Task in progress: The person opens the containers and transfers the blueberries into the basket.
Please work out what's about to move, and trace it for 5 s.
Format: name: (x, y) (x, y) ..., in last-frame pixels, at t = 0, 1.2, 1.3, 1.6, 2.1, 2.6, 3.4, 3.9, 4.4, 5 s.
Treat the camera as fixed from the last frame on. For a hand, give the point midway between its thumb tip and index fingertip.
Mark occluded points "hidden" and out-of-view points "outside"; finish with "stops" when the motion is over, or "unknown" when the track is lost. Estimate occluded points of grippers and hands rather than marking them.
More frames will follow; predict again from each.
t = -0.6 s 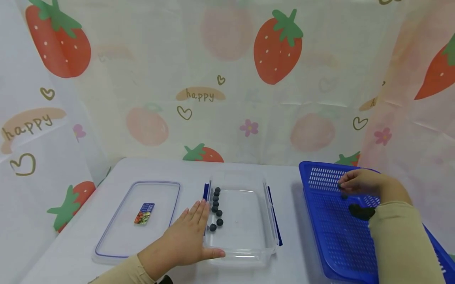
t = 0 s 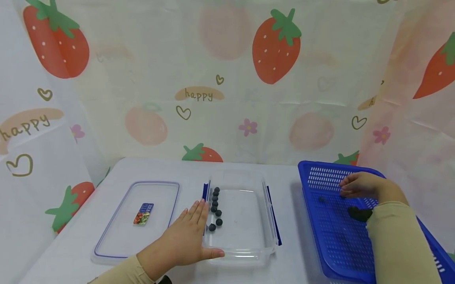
blueberry: (218, 213) (218, 213) (218, 213) (218, 213) (218, 213) (218, 213) (218, 212) (218, 212) (220, 207) (220, 189)
right hand: (330, 185) (296, 162) (289, 161) (258, 160) (224, 177) (215, 194) (217, 205) (217, 206) (219, 202) (217, 186)

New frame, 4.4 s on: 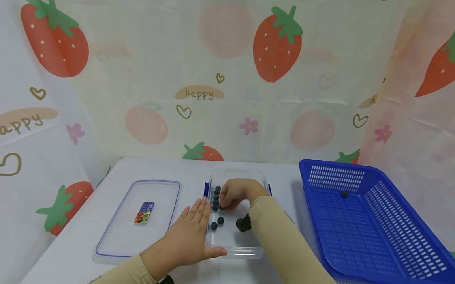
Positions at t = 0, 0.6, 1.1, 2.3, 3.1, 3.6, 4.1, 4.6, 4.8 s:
blueberry: (222, 207) (221, 189) (237, 175) (312, 165) (347, 188) (352, 198) (348, 212) stops
right hand: (220, 202) (218, 186) (234, 173) (304, 165) (337, 185) (341, 195) (347, 201) (346, 191) (342, 184)

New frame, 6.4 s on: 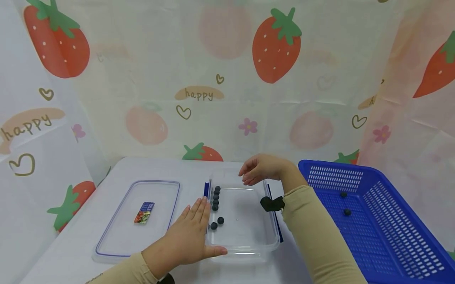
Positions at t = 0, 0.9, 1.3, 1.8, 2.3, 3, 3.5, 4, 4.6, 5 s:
blueberry: (220, 220) (220, 220) (220, 220) (222, 223) (223, 217) (226, 199) (243, 187) (272, 175) (308, 173) (321, 184)
right hand: (238, 175) (222, 206) (220, 211) (220, 216) (221, 211) (224, 195) (240, 184) (267, 173) (300, 172) (314, 182)

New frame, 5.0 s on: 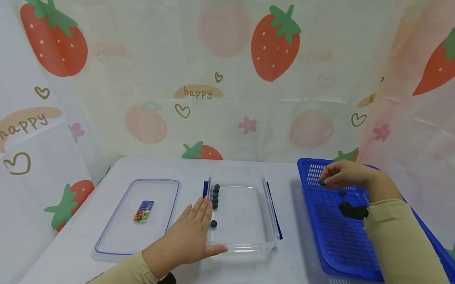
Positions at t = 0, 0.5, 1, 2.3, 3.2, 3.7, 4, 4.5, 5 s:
blueberry: (321, 181) (323, 194) hidden hidden hidden hidden hidden hidden hidden
blueberry: (213, 223) (213, 223) (213, 223) (213, 223) (213, 223) (213, 223) (213, 223) (215, 219) (214, 211)
right hand: (313, 180) (316, 190) (317, 189) (278, 162) (218, 187) (215, 205) (216, 211) (215, 214) (212, 204)

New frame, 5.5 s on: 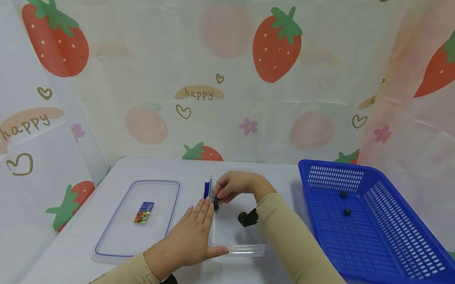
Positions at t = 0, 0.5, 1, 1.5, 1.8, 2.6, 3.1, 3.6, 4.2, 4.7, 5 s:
blueberry: (216, 198) (239, 169) (278, 158) (312, 158) (330, 166) (319, 201) hidden hidden hidden hidden hidden
right hand: (216, 194) (236, 168) (271, 158) (304, 158) (320, 165) (334, 178) (333, 173) (317, 164) (269, 163) (235, 173) (219, 181)

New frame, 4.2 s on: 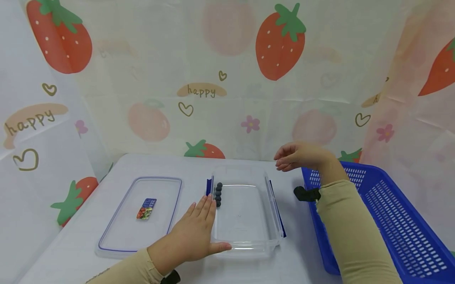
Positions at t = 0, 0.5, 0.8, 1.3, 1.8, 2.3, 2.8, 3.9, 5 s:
blueberry: (218, 204) (218, 204) (218, 204) (218, 204) (218, 205) (217, 202) (219, 193) (295, 157) (343, 190)
right hand: (271, 161) (236, 171) (221, 178) (218, 194) (219, 199) (216, 197) (217, 189) (288, 157) (333, 186)

